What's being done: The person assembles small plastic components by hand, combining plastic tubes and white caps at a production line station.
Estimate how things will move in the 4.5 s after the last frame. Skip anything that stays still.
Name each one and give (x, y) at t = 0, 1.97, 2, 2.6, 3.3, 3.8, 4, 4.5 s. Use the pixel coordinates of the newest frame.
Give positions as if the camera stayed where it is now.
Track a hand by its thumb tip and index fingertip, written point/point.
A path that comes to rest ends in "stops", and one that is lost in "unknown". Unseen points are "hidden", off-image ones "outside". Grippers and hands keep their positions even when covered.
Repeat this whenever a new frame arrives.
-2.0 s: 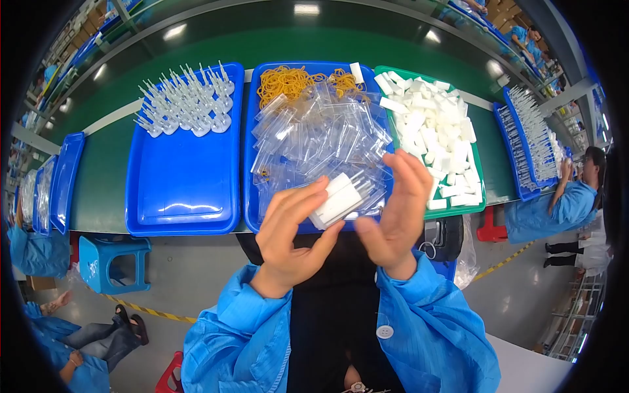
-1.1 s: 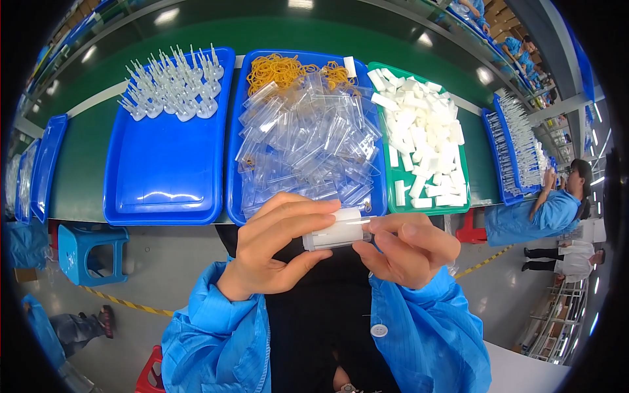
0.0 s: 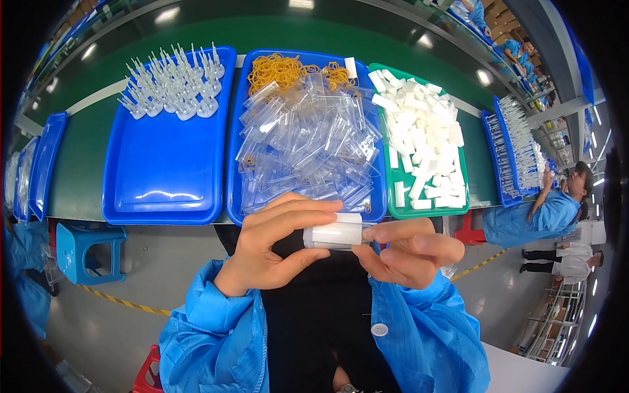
pronged plastic assembly filled with white blocks: (334, 233) (340, 224) (339, 224) (319, 204) (308, 198) (307, 194) (307, 193) (302, 192)
left hand: (325, 252)/(336, 217) (336, 246)/(347, 219) (334, 245)/(339, 211) (316, 226)/(308, 199) (315, 216)/(307, 196) (313, 212)/(305, 195) (312, 210)/(303, 192) (304, 209)/(304, 194)
right hand: (357, 243)/(375, 250) (347, 239)/(362, 201) (346, 237)/(359, 202) (372, 151)/(379, 138) (363, 216)/(364, 184) (373, 206)/(384, 180) (368, 207)/(380, 185) (359, 208)/(368, 187)

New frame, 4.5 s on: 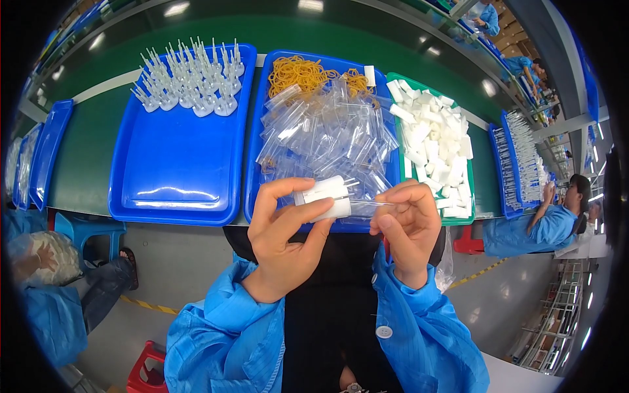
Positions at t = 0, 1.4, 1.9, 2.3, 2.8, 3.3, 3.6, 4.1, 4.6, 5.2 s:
pronged plastic assembly filled with white blocks: (325, 198) (347, 191) (354, 193) (348, 191) (328, 186) (333, 193) (332, 194) (339, 201) (331, 202) (330, 202)
clear plastic sleeve: hidden hidden hidden hidden hidden hidden (385, 179) (378, 206) (374, 212) (370, 209)
left hand: (326, 216)/(330, 201) (332, 210)/(337, 193) (339, 215)/(342, 196) (337, 214)/(329, 190) (317, 208)/(301, 189) (333, 219)/(321, 216) (331, 220)/(318, 209) (336, 221)/(337, 205) (334, 220)/(333, 200) (340, 220)/(337, 202)
right hand: (380, 217)/(389, 197) (325, 217)/(398, 161) (335, 215)/(394, 159) (331, 213)/(371, 169) (386, 191)/(393, 182) (391, 182)/(401, 177) (385, 184)/(394, 176) (383, 218)/(391, 196) (384, 224)/(389, 203) (387, 211)/(400, 195)

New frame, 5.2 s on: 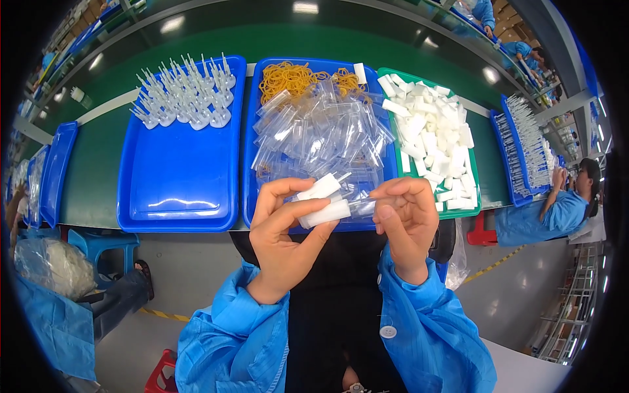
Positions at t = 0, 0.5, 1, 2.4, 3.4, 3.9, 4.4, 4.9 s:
clear plastic sleeve: hidden hidden hidden hidden (392, 189) (368, 204) (363, 203) (356, 199)
left hand: (335, 219)/(329, 201) (333, 222)/(330, 204) (333, 224)/(336, 210) (323, 216)/(315, 204) (336, 221)/(330, 203) (338, 221)/(330, 205) (337, 223)/(333, 207) (335, 224)/(335, 204)
right hand: (381, 206)/(393, 189) (379, 208)/(392, 191) (371, 208)/(381, 189) (380, 182)/(386, 173) (400, 200)/(393, 172) (385, 199)/(391, 190) (379, 201)/(387, 192) (372, 194)/(380, 184)

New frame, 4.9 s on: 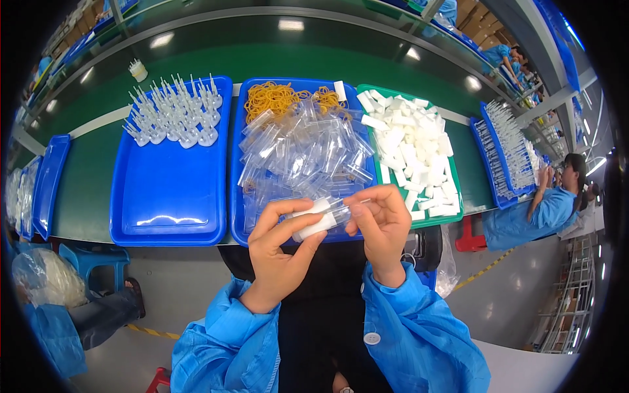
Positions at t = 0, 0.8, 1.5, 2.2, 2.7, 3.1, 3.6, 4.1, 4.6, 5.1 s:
pronged plastic assembly filled with white blocks: (314, 219) (435, 271) (428, 236) (274, 166) (297, 156) (377, 228) (410, 224) (433, 234) (413, 242) (397, 262)
yellow rubber band: hidden hidden hidden (357, 95) (368, 126) (349, 184) (364, 190) (389, 187) (356, 204) (353, 212)
left hand: (322, 235)/(321, 215) (340, 256)/(323, 213) (343, 261)/(330, 191) (275, 219)/(265, 180) (281, 205)/(283, 167) (305, 225)/(311, 184) (307, 223)/(331, 192) (328, 230)/(341, 194) (314, 227)/(319, 187) (330, 232)/(328, 197)
right hand: (355, 205)/(363, 195) (336, 250)/(364, 193) (340, 246)/(371, 198) (353, 102)/(353, 101) (374, 115)/(382, 118) (340, 193)/(349, 192) (379, 176)/(378, 186) (404, 180)/(382, 166) (348, 232)/(348, 200) (363, 238)/(350, 175)

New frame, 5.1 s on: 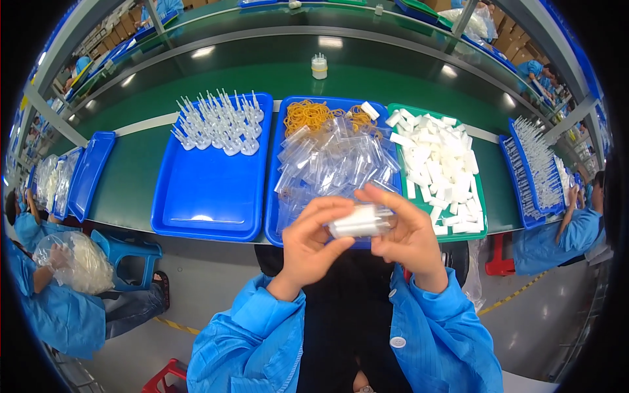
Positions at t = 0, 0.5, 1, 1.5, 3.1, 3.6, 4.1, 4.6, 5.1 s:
pronged plastic assembly filled with white blocks: (358, 222) (295, 168) (381, 78) (469, 112) stops
yellow rubber band: (371, 218) (327, 208) hidden hidden hidden hidden hidden hidden hidden
white plastic base with prongs: hidden (186, 135) (186, 135) (192, 145) (353, 211) (357, 213) (356, 214) stops
white foam block: hidden hidden hidden hidden (380, 209) (369, 213) (365, 217) (353, 214) (359, 221)
left hand: (351, 236)/(351, 204) (328, 227)/(317, 184) (184, 162)/(171, 146) (193, 163)/(185, 155) (352, 233)/(337, 208) (353, 231)/(346, 209) (354, 232)/(347, 201) (336, 228)/(334, 204) (343, 233)/(334, 199)
right hand: (379, 242)/(371, 186) (326, 213)/(341, 179) (384, 81)/(394, 74) (400, 140)/(403, 129) (387, 209)/(402, 194) (385, 211)/(385, 196) (382, 223)/(386, 206) (422, 205)/(423, 194) (395, 196)/(397, 185)

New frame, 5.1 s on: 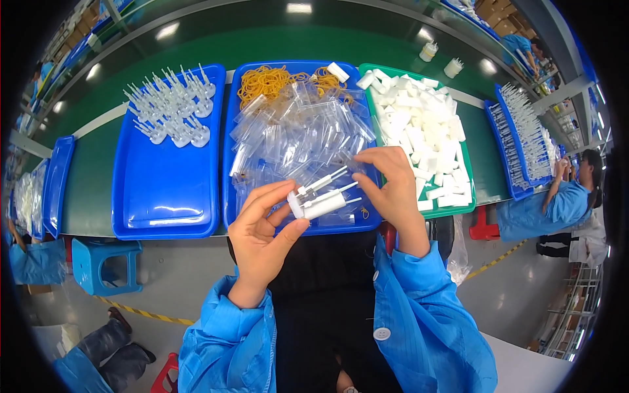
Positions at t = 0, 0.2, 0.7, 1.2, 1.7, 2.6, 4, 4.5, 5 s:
white plastic base with prongs: (311, 200) (306, 202) (308, 202) (310, 202) (313, 200) (316, 202) (316, 207) stops
white foam block: (324, 205) (320, 208) (320, 208) (321, 209) (330, 211) (326, 213) (328, 214) (330, 220) (331, 221)
white foam block: hidden hidden (393, 146) (408, 156) (365, 193) (350, 187) (322, 204) (324, 208) (329, 214)
white foam block: hidden hidden hidden hidden hidden hidden (386, 175) (359, 187) (332, 203)
right hand: (367, 168)/(368, 155) (395, 149)/(396, 136) (389, 148)/(393, 137) (406, 153)/(408, 140) (375, 191)/(383, 180) (355, 200)/(364, 187) (397, 167)/(397, 151) (371, 181)/(373, 163) (349, 206)/(356, 188)

